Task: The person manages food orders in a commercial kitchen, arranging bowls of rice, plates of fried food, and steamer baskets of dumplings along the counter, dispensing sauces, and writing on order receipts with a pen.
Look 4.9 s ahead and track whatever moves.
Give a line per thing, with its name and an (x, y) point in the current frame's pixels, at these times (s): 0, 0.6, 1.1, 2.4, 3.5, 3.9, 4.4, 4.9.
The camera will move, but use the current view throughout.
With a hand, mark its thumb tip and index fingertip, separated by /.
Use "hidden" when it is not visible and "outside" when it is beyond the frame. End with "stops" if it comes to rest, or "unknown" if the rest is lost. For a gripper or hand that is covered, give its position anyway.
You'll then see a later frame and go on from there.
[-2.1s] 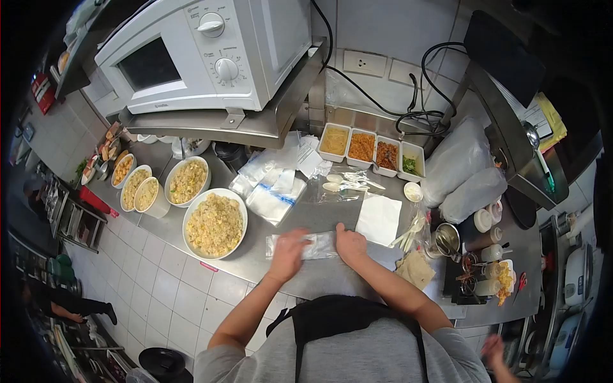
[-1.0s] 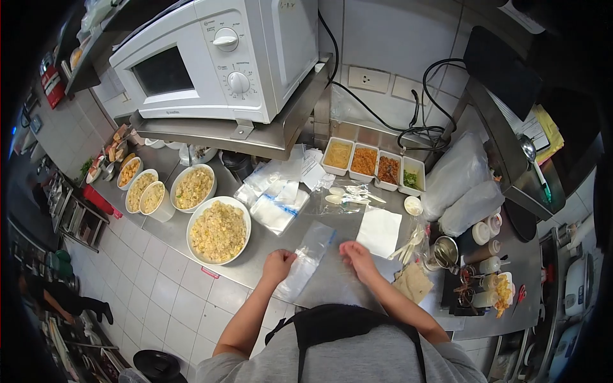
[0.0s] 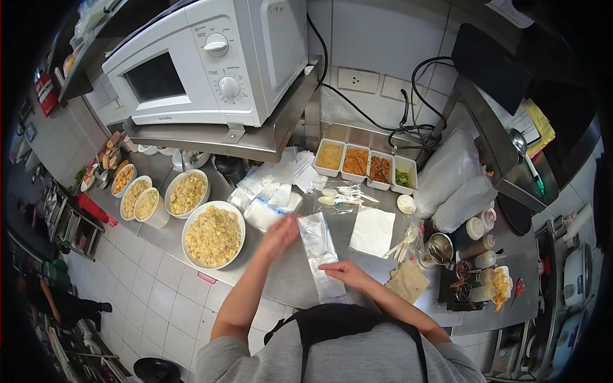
clear plastic bag with napkin and cutlery: (321, 257) (324, 258) (329, 274) (385, 270) (437, 245) (428, 243) (426, 212) (387, 197)
left hand: (290, 221)/(295, 213) (316, 250)/(323, 252) (314, 255)/(321, 256) (362, 266)/(374, 259) (416, 254)/(420, 243) (408, 252)/(412, 241) (408, 233)/(410, 219) (373, 226)/(374, 210)
right hand: (326, 273)/(319, 269) (332, 249)/(332, 248) (340, 251)/(337, 253) (390, 275)/(390, 267) (486, 300)/(484, 299) (482, 311)/(485, 310) (519, 298)/(517, 295) (407, 223)/(414, 213)

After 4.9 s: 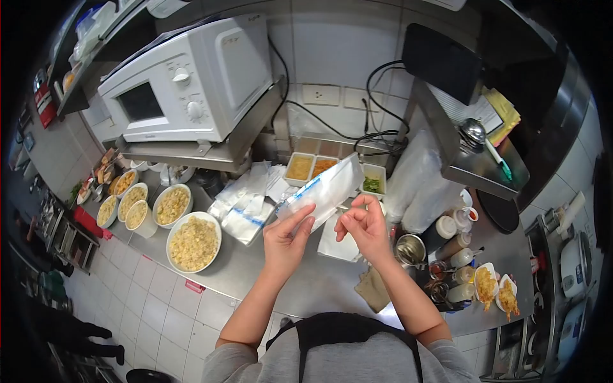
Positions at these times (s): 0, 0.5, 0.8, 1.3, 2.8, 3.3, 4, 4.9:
clear plastic bag with napkin and cutlery: (324, 193) (284, 192) (295, 203) (298, 235) hidden hidden hidden hidden
printed order receipt: hidden hidden hidden hidden hidden hidden (462, 44) (245, 50)
left hand: (313, 221)/(312, 206) (280, 225)/(275, 212) (284, 233)/(263, 212) (298, 240)/(296, 235) (241, 178)/(224, 177) (302, 260)/(299, 246) (306, 253)/(309, 242) (158, 181)/(165, 153)
right hand: (345, 216)/(354, 207) (297, 203)/(308, 195) (309, 211)/(309, 217) (311, 238)/(324, 233) (365, 276)/(367, 270) (475, 31)/(475, 31) (474, 35)/(467, 23) (242, 28)/(205, 37)

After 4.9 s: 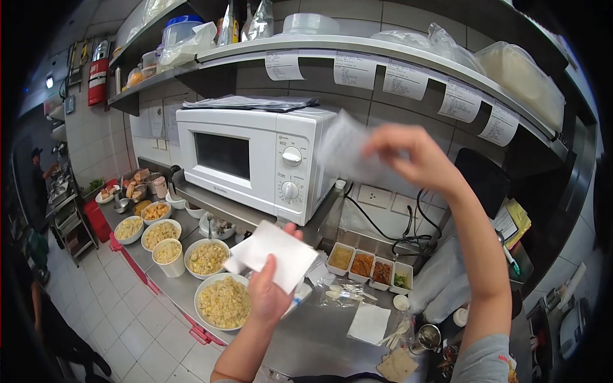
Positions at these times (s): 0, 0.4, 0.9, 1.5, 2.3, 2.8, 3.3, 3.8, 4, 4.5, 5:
printed order receipt: (351, 153) (322, 69) (322, 72) (334, 65) (334, 65) hidden hidden hidden hidden hidden hidden
white order slip: (278, 255) (229, 262) (226, 259) (283, 308) (268, 352) outside (116, 375) outside hidden hidden hidden
white order slip: (239, 260) (199, 260) (195, 257) (237, 309) (299, 365) (231, 382) (117, 370) outside outside hidden hidden
left hand: (272, 253)/(277, 227) (223, 261)/(229, 238) (219, 257)/(227, 238) (298, 324)/(270, 274) (283, 368)/(282, 349) outside/(228, 368) (117, 382)/(115, 367) outside unknown
right hand: (393, 158)/(369, 154) (330, 89)/(321, 64) (317, 82)/(316, 62) (289, 312)/(282, 292) (320, 361)/(313, 359) (237, 375)/(238, 374) (118, 365)/(125, 367) outside/(108, 377) outside unknown

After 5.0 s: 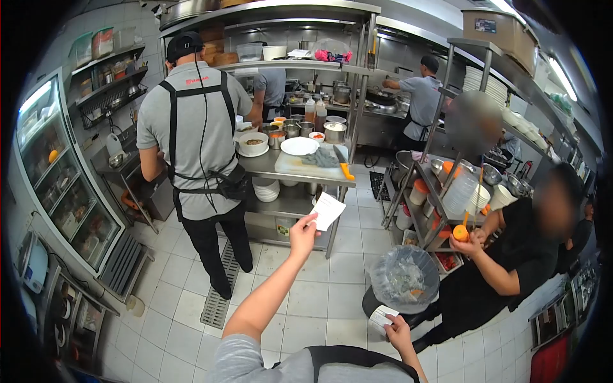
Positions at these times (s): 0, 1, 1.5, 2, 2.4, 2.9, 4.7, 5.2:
white order slip: (327, 212) (308, 74) hidden hidden hidden hidden hidden hidden
white order slip: (384, 318) (386, 271) (376, 272) (413, 375) (477, 366) (540, 363) hidden (547, 167)
left hand: (315, 223)/(317, 215) (306, 80)/(304, 73) (356, 174)/(359, 178) (407, 373)/(408, 375) (470, 364)/(478, 363) (536, 361)/(543, 356) unknown
right hand: (386, 327)/(386, 318) (383, 277)/(387, 270) (377, 277)/(380, 271) outside outside outside unknown

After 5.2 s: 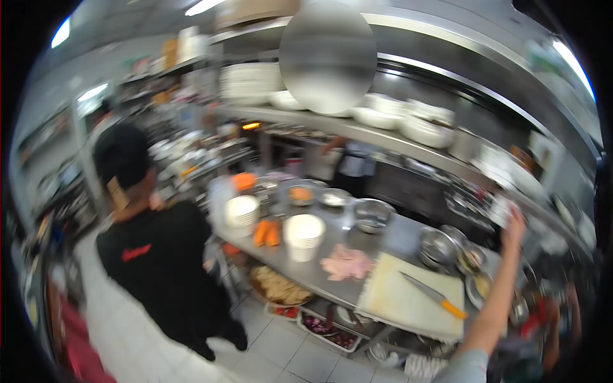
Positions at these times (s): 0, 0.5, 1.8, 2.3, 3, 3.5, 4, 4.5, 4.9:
right hand: (510, 216)/(510, 206) (257, 340)/(256, 336) unknown

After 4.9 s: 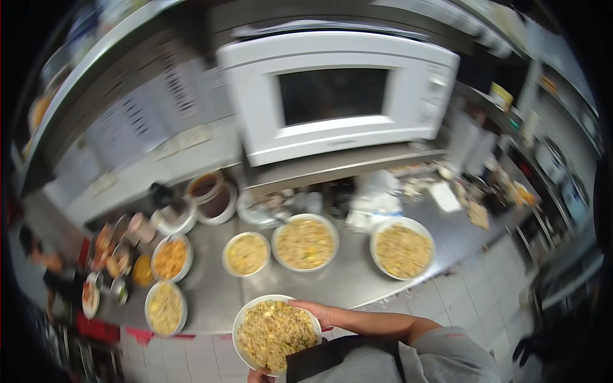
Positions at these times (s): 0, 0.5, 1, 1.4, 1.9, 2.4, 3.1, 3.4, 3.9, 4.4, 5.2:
large white bowl of fried rice: (402, 249) (402, 249) (402, 249) (402, 249) (402, 249) (402, 249) (402, 249) (402, 248) (425, 247) (495, 192) (519, 160)
large white bowl of fried rice: (277, 334) (443, 293) (460, 246) (455, 231) (452, 236) (462, 235) (459, 224) (460, 225) (487, 228) (539, 178) (520, 171)
beige wiping cloth: (477, 214) (477, 214) (477, 214) (477, 215) (477, 222) (479, 241) (491, 215) (493, 220) (493, 220) (493, 220) hidden
left hand: (265, 365)/(264, 354) (413, 322)/(411, 309) (454, 267)/(449, 255) (461, 254)/(452, 250) (441, 235)/(439, 234) (464, 253)/(458, 250) (430, 261)/(425, 257) (419, 268)/(410, 262) (439, 267)/(426, 263) (504, 204)/(497, 204) (522, 164)/(519, 167)
right hand: (292, 300)/(280, 311) (489, 274)/(465, 275) (487, 241)/(488, 235) (484, 225)/(483, 220) (480, 218)/(475, 215) (483, 232)/(475, 230) (492, 216)/(490, 208) (482, 228)/(471, 222) (508, 239)/(498, 228) (547, 194)/(543, 190) (524, 179)/(521, 179)

